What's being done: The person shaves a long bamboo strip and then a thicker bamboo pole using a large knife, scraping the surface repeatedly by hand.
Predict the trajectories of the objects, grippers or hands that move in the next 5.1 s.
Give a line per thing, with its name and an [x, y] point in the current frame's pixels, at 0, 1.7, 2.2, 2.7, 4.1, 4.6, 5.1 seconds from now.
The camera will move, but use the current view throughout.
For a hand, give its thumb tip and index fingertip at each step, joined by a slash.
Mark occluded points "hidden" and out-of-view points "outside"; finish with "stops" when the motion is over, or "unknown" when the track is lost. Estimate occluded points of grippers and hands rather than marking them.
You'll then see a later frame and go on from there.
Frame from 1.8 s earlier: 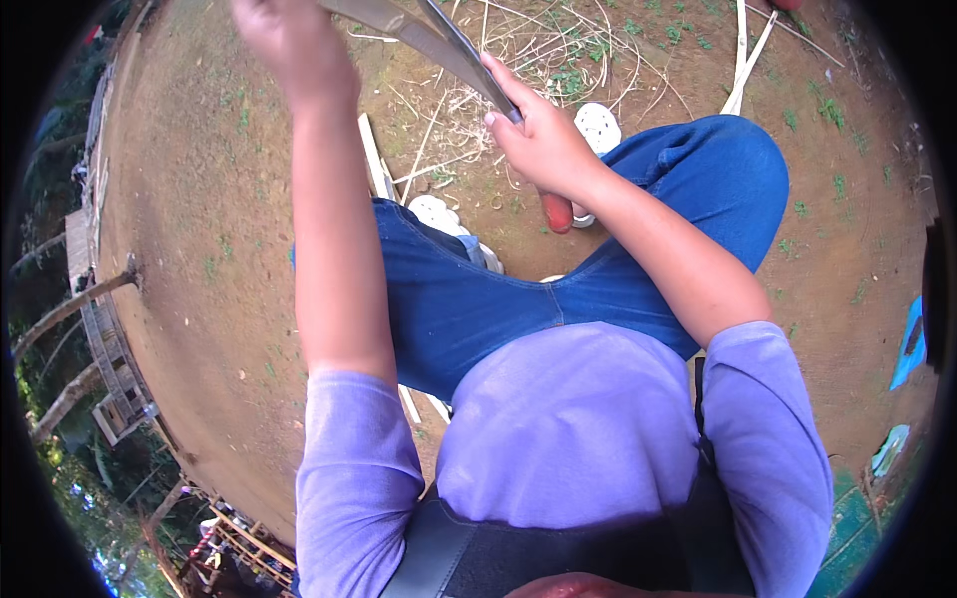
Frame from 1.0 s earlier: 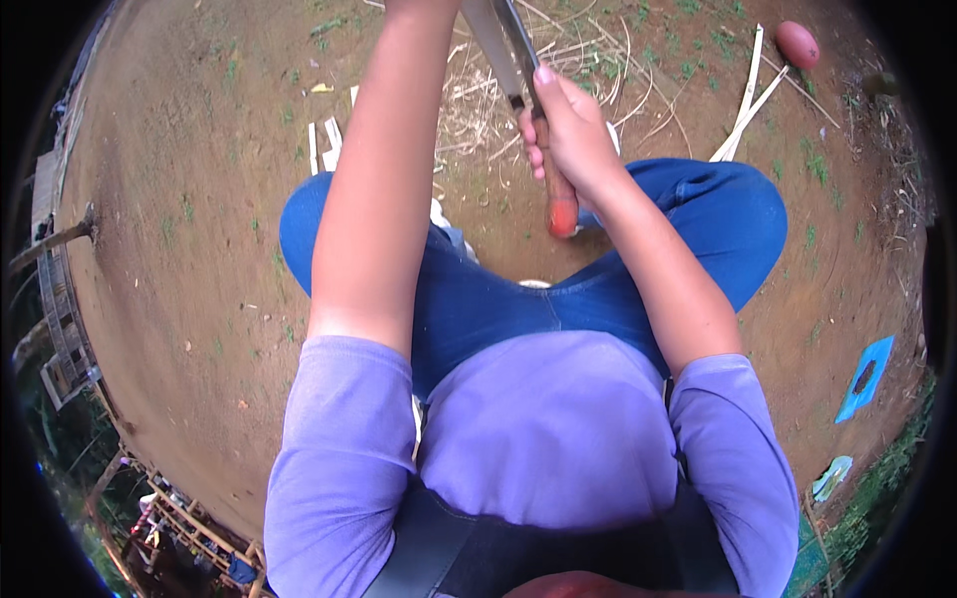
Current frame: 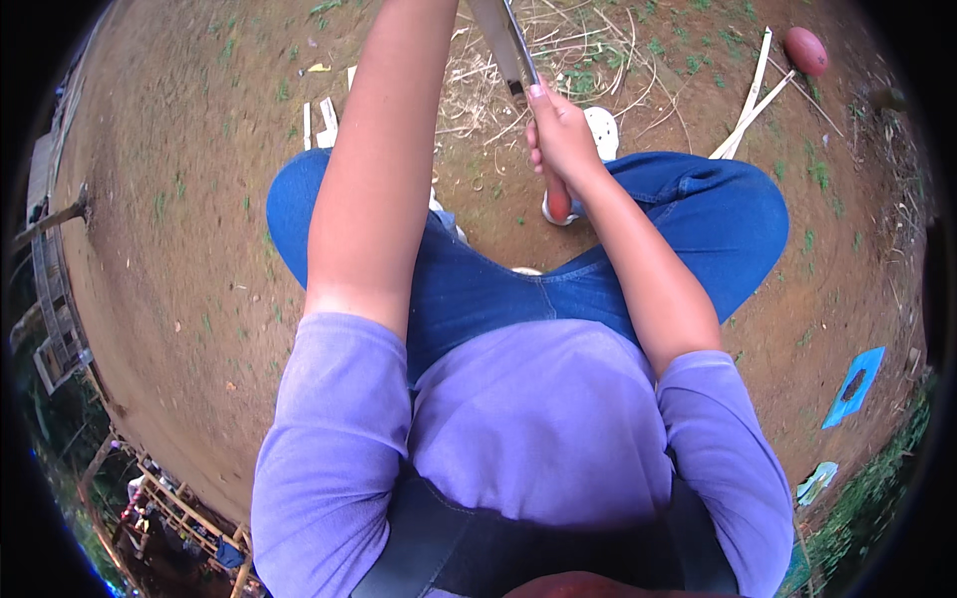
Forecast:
large knife with reddish handle: [532, 82] [526, 86] [520, 88] [519, 87] [526, 91] [507, 68] [529, 90]
long bamboo strip: [486, 15] hidden hidden [499, 46] hidden [492, 34] outside
right hand: [532, 84]/[517, 88] [526, 91]/[509, 100] [521, 94]/[508, 91] [519, 84]/[511, 73] [516, 108]/[509, 87] [511, 92]/[504, 64] [538, 94]/[530, 113]

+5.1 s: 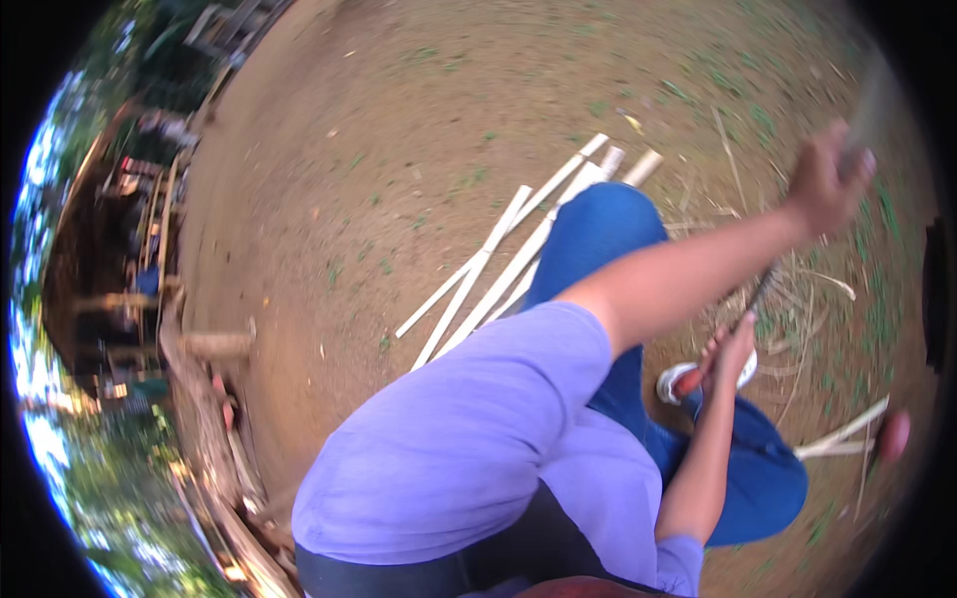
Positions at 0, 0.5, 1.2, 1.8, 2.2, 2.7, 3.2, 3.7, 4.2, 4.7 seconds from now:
large knife with reddish handle: [752, 303] [745, 302] [732, 298] [721, 300] [725, 277] [714, 294] [703, 311] [702, 318] stops
long bamboo strip: [852, 154] [827, 129] [836, 122] [805, 197] [799, 182] [798, 181] [779, 158] [784, 124] [775, 114] [775, 108]
left hand: [863, 150]/[856, 147] [843, 135]/[839, 137] [853, 124]/[845, 124] [838, 111]/[836, 126] [833, 103]/[829, 114] [843, 107]/[838, 115] [800, 66]/[797, 80] [789, 67]/[790, 84] [786, 66]/[786, 86] [778, 58]/[782, 78]
right hand: [755, 312]/[737, 317] [743, 313]/[727, 327] [731, 306]/[704, 313] [718, 306]/[689, 318] [722, 290]/[691, 299] [711, 297]/[681, 312] [695, 313]/[671, 333] [696, 321]/[681, 332] [700, 320]/[672, 333] [699, 328]/[669, 342]

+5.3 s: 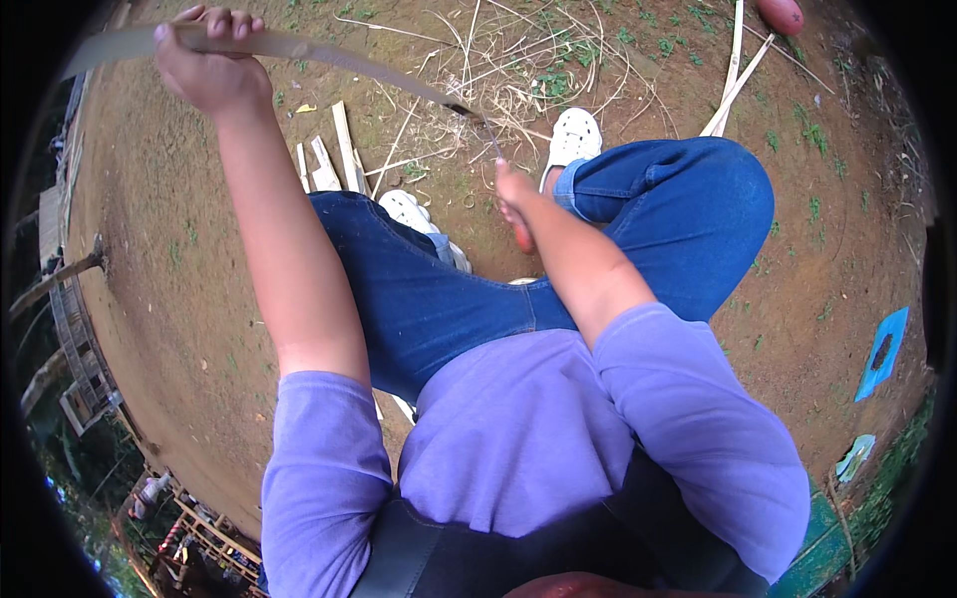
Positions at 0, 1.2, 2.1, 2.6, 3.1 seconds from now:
large knife with reddish handle: [496, 152] [468, 116] [476, 129] [490, 141] [505, 145]
long bamboo strip: [239, 40] [213, 91] [213, 89] [220, 77] [221, 77]
left hand: [161, 42]/[200, 14] [156, 72]/[165, 79] [159, 68]/[167, 75] [165, 54]/[170, 62] [172, 45]/[178, 50]
right hand: [493, 154]/[501, 183] [474, 133]/[477, 152] [484, 142]/[491, 163] [496, 142]/[489, 181] [506, 147]/[517, 175]

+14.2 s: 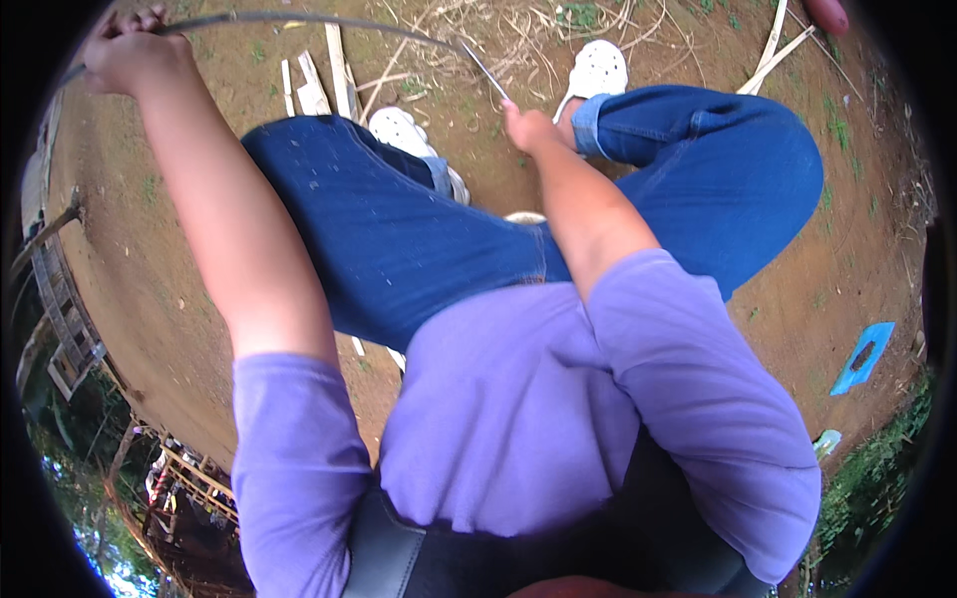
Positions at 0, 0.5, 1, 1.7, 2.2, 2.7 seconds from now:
large knife with reddish handle: [501, 93] [471, 65] [473, 71] [485, 67] [367, 42] [488, 62]
long bamboo strip: [182, 25] [173, 32] [174, 27] [175, 15] [188, 6] [189, 1]
right hand: [476, 100]/[490, 118] [473, 70]/[475, 107] [471, 73]/[478, 109] [484, 78]/[478, 116] [396, 56]/[412, 86] [486, 64]/[480, 101]

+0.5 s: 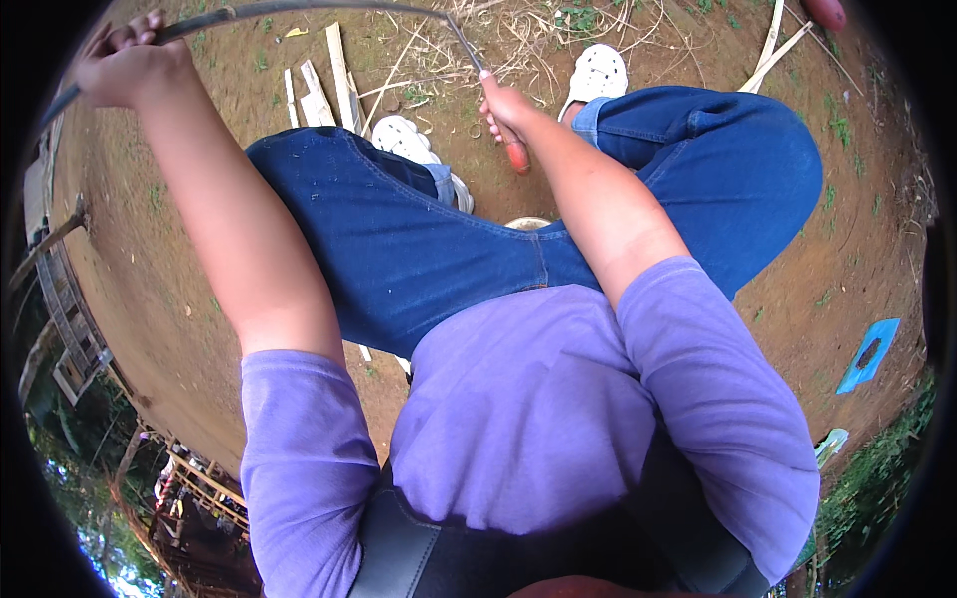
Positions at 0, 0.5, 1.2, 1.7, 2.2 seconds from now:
large knife with reddish handle: [480, 67] [482, 73] [495, 70] [376, 43] [498, 65]
long bamboo strip: [179, 30] [180, 25] [182, 13] [194, 3] outside
right hand: [483, 72]/[484, 110] [481, 76]/[487, 112] [494, 81]/[487, 119] [405, 57]/[421, 87] [496, 66]/[489, 104]

